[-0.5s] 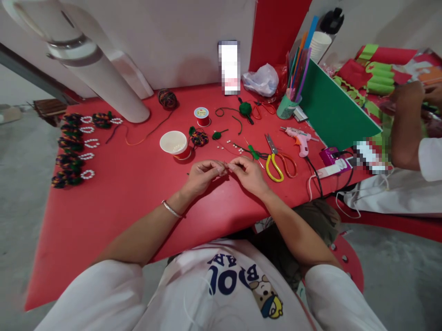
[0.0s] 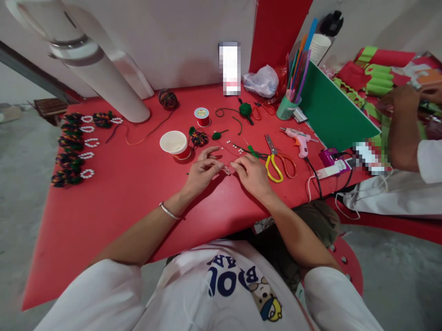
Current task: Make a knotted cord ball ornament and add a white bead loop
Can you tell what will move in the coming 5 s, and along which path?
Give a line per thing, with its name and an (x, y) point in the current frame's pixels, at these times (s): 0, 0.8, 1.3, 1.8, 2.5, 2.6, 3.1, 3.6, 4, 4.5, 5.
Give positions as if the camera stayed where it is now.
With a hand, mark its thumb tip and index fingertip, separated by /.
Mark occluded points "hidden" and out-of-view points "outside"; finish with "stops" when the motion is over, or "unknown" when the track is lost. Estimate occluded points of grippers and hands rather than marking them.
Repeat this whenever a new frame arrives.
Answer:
left hand: (225, 164)/(225, 169) (226, 165)/(222, 171) (232, 174)/(228, 174) (232, 176)/(226, 175) (232, 177)/(224, 175) (232, 176)/(224, 175) (231, 175)/(222, 174) (230, 176)/(222, 175) (231, 177)/(225, 170) (227, 166)/(228, 174) (228, 171)/(228, 173)
right hand: (233, 162)/(234, 169) (225, 171)/(224, 175) (229, 168)/(227, 173) (229, 170)/(229, 174) (229, 170)/(229, 174) (230, 169)/(229, 174) stops

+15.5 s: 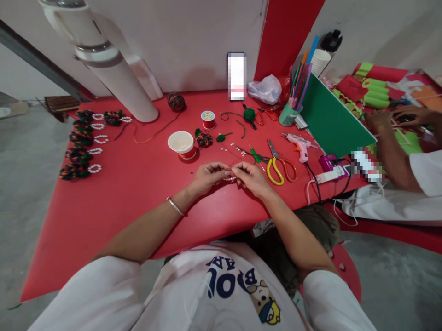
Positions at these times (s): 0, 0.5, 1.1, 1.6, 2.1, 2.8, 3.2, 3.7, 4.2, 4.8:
left hand: (231, 171)/(228, 171) (228, 168)/(226, 170) (227, 166)/(224, 168) (229, 167)/(226, 169) (228, 164)/(225, 168) (227, 163)/(222, 167) (224, 159)/(220, 164) (231, 167)/(227, 170) (232, 169)/(228, 171) (233, 173)/(230, 173)

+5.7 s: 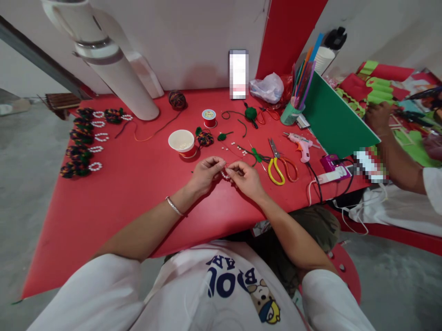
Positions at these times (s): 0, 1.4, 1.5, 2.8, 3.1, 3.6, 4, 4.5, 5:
left hand: (228, 163)/(224, 165) (229, 164)/(227, 171) stops

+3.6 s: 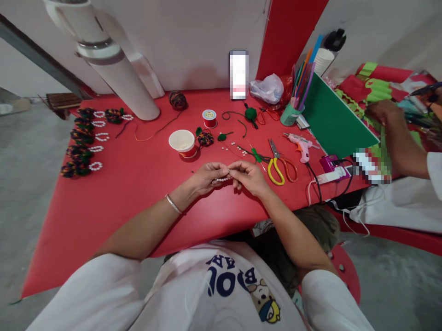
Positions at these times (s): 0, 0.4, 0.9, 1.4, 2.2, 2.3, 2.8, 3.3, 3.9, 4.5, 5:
right hand: (228, 171)/(228, 169) (228, 169)/(232, 169) (230, 169)/(232, 170) (231, 170)/(232, 170) (233, 169)/(232, 172) (234, 170)/(233, 173) (233, 169)/(231, 169) (234, 170)/(233, 172) (232, 169)/(235, 172) (234, 168)/(237, 165) (236, 170)/(242, 165)

